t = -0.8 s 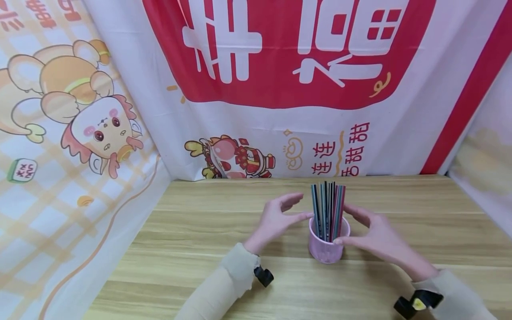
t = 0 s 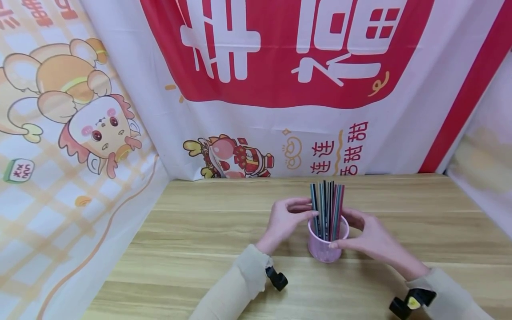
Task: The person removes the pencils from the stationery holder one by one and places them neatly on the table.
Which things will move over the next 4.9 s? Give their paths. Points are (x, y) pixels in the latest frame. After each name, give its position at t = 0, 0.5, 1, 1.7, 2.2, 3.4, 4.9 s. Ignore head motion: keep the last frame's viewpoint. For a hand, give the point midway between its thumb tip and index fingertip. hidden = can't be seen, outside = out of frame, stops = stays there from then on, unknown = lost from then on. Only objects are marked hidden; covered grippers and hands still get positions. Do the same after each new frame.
teal pencil: (314, 209) (315, 208) (313, 205) (306, 193) (297, 178) (283, 193) (284, 217)
left hand: (310, 206) (311, 205) (308, 198) (300, 183) (289, 166) (277, 179) (278, 201)

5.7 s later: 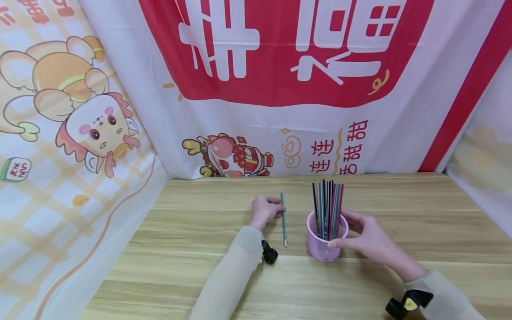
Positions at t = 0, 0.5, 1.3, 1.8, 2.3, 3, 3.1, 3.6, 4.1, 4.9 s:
left hand: (280, 204) (280, 203) (279, 191) (290, 185) (306, 200) (313, 208) (314, 209) (314, 210) (314, 205) (309, 194)

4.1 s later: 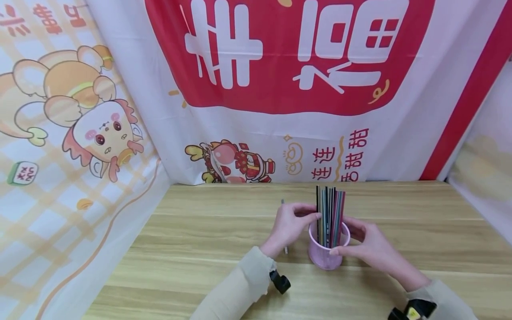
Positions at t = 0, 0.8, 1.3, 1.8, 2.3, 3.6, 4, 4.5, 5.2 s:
black pencil: (318, 212) (313, 205) (301, 191) (286, 184) (284, 190) (274, 217) (273, 221) stops
left hand: (316, 211) (310, 200) (295, 183) (279, 175) (277, 181) (270, 205) (270, 211) stops

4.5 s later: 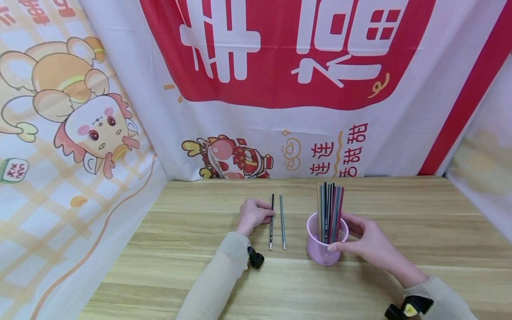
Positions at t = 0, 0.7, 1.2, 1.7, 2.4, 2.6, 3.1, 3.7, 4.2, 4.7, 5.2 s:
black pencil: (272, 221) (273, 222) (273, 223) (271, 211) stops
left hand: (270, 209) (269, 210) (269, 210) (267, 201) (283, 189) (291, 193) (305, 204) (313, 208) stops

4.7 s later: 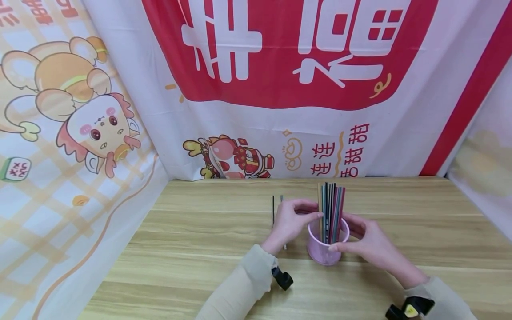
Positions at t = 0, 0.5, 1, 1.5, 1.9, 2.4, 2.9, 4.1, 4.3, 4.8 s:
yellow pencil: (320, 212) (322, 211) (322, 211) (318, 207) (315, 201) (301, 188) (281, 182) (266, 194) (265, 197) (265, 209)
left hand: (317, 209) (317, 206) (319, 205) (314, 197) (309, 189) (293, 178) (274, 172) (261, 180) (260, 182) (261, 193)

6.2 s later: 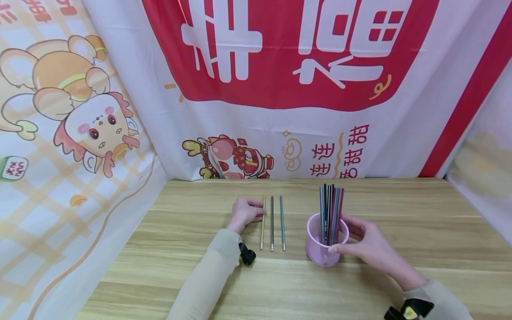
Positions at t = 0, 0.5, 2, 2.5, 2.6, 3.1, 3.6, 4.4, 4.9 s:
left hand: (261, 208) (261, 208) (266, 194) (289, 197) (292, 199) (308, 207) (318, 210) stops

